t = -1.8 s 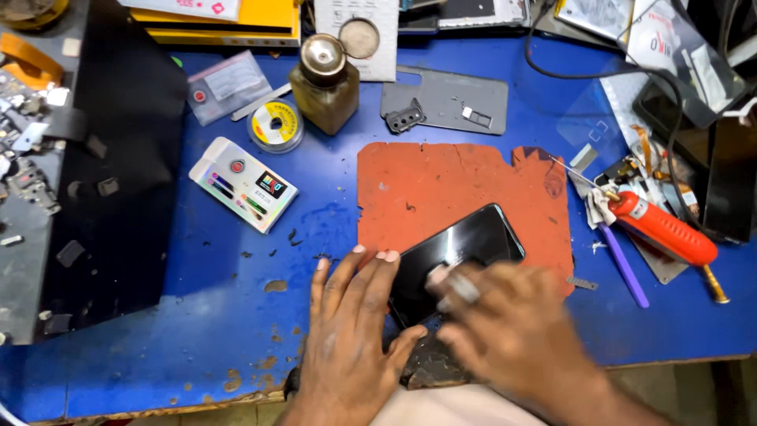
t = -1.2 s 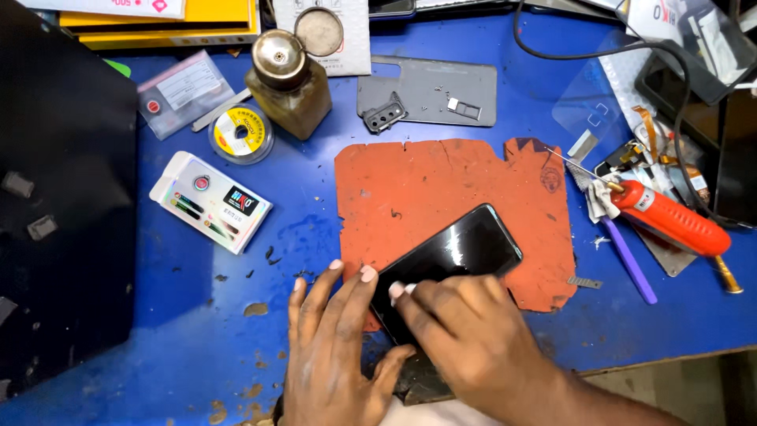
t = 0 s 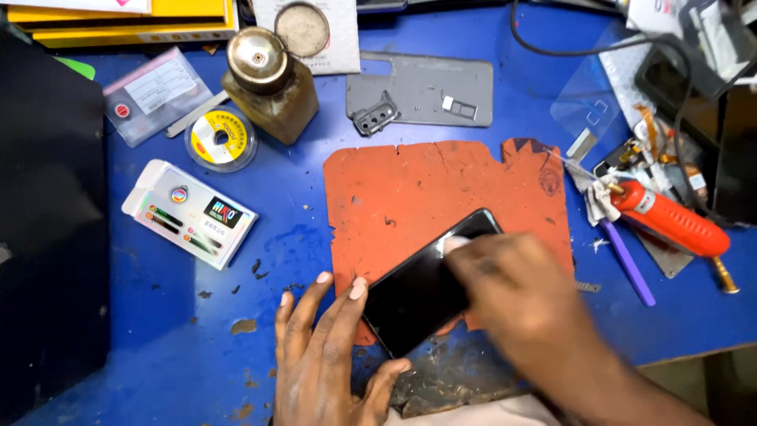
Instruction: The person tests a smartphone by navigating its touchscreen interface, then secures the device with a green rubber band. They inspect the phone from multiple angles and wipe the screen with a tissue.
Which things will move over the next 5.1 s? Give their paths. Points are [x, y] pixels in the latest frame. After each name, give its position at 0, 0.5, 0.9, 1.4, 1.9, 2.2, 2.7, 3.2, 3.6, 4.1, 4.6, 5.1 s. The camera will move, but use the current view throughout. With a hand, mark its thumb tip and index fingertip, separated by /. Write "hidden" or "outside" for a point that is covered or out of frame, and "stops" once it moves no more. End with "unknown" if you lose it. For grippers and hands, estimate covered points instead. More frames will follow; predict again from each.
white tissue: [454, 244] [461, 218] [505, 257] [467, 242] [478, 217] [482, 222] [482, 222] [484, 224] [481, 226] [482, 225] [481, 227] [502, 267]
left hand: [405, 360]/[352, 289] [402, 360]/[348, 288] [399, 362]/[345, 289] [393, 357]/[340, 284] [398, 365]/[347, 293] [401, 370]/[348, 303] [400, 373]/[347, 307] [401, 372]/[347, 307] [404, 374]/[350, 308] [405, 375]/[353, 307] [404, 374]/[352, 307] [396, 376]/[343, 307]
right hand: [462, 305]/[445, 266] [497, 256]/[474, 233] [521, 297]/[500, 273] [471, 283]/[454, 250] [489, 256]/[479, 226] [491, 262]/[480, 230] [494, 259]/[482, 228] [496, 259]/[485, 226] [497, 253]/[489, 224] [500, 253]/[487, 223] [496, 253]/[489, 223] [511, 288]/[507, 256]

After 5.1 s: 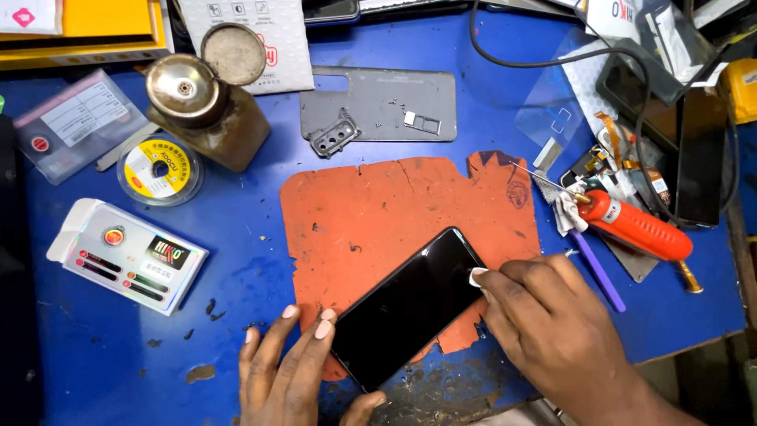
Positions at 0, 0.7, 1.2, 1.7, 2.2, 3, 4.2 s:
white tissue: [477, 277] [461, 252] [485, 283] [481, 289] [419, 334] [431, 272] hidden
left hand: [378, 392]/[318, 328] [374, 394]/[316, 323] [370, 397]/[311, 320] [365, 392]/[304, 320] [370, 387]/[315, 322] [394, 363]/[344, 291] [407, 364]/[350, 285]
right hand: [487, 297]/[481, 267] [475, 272]/[467, 247] [494, 301]/[495, 281] [481, 316]/[483, 298] [464, 357]/[451, 329] [434, 293]/[416, 262] [409, 326]/[370, 306]

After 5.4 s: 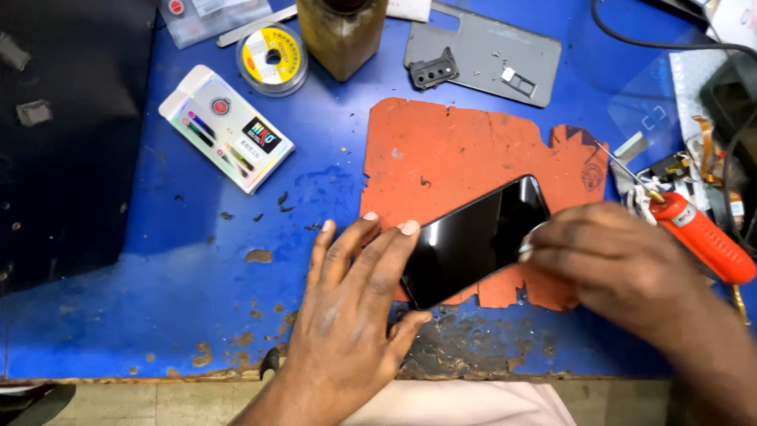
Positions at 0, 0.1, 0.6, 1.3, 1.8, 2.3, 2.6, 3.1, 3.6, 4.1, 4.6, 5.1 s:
white tissue: [528, 246] [566, 228] [561, 257] [583, 270] [615, 254] [648, 282] stops
stained crumpled tissue: [640, 199] [640, 199] [640, 199] [640, 199] [640, 199] [626, 199] [683, 160] [602, 253] [644, 229] [622, 322] [563, 348] [553, 242]
left hand: [424, 317]/[406, 228] [417, 315]/[399, 226] [404, 296]/[406, 248] [362, 270]/[366, 244] [359, 270]/[362, 244] [371, 273]/[379, 247] [405, 271]/[413, 238] [549, 245]/[571, 205] [526, 282]/[562, 259] [559, 295]/[553, 270] [515, 318]/[506, 306] [406, 293]/[379, 234]
right hand: [560, 266]/[535, 250] [601, 241]/[576, 234] [564, 251]/[560, 234] [581, 270]/[581, 256] [619, 251]/[629, 232] [600, 190]/[619, 186] [687, 159]/[695, 160] [589, 238]/[607, 205] [616, 217]/[615, 201] [582, 295]/[580, 276] [540, 322]/[517, 296] [531, 246]/[534, 234]

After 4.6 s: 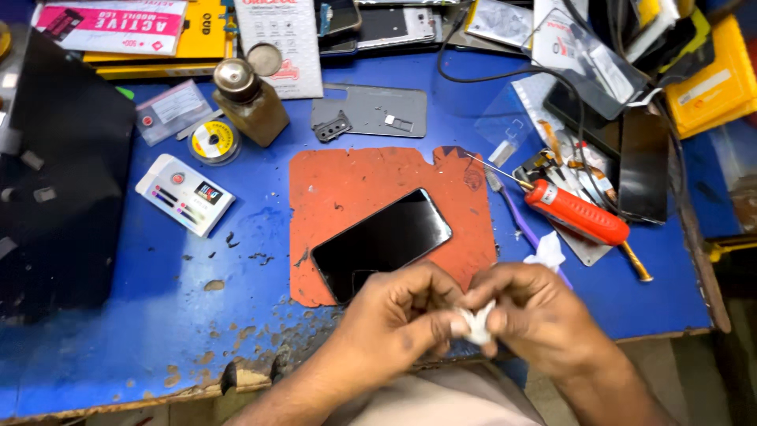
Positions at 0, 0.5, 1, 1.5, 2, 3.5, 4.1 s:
stained crumpled tissue: [475, 322] [461, 238] [420, 199] [343, 257] [422, 198] [353, 285] [357, 309]
left hand: [461, 317]/[454, 309] [367, 314]/[327, 262] [393, 334]/[343, 263] [391, 338]/[343, 265] [396, 337]/[345, 264] [400, 332]/[348, 255] [399, 337]/[353, 252]
right hand: [489, 319]/[467, 301] [472, 254]/[472, 243] [443, 211]/[447, 200] [376, 280]/[375, 266] [455, 210]/[457, 198] [416, 304]/[387, 290] [413, 328]/[391, 318]

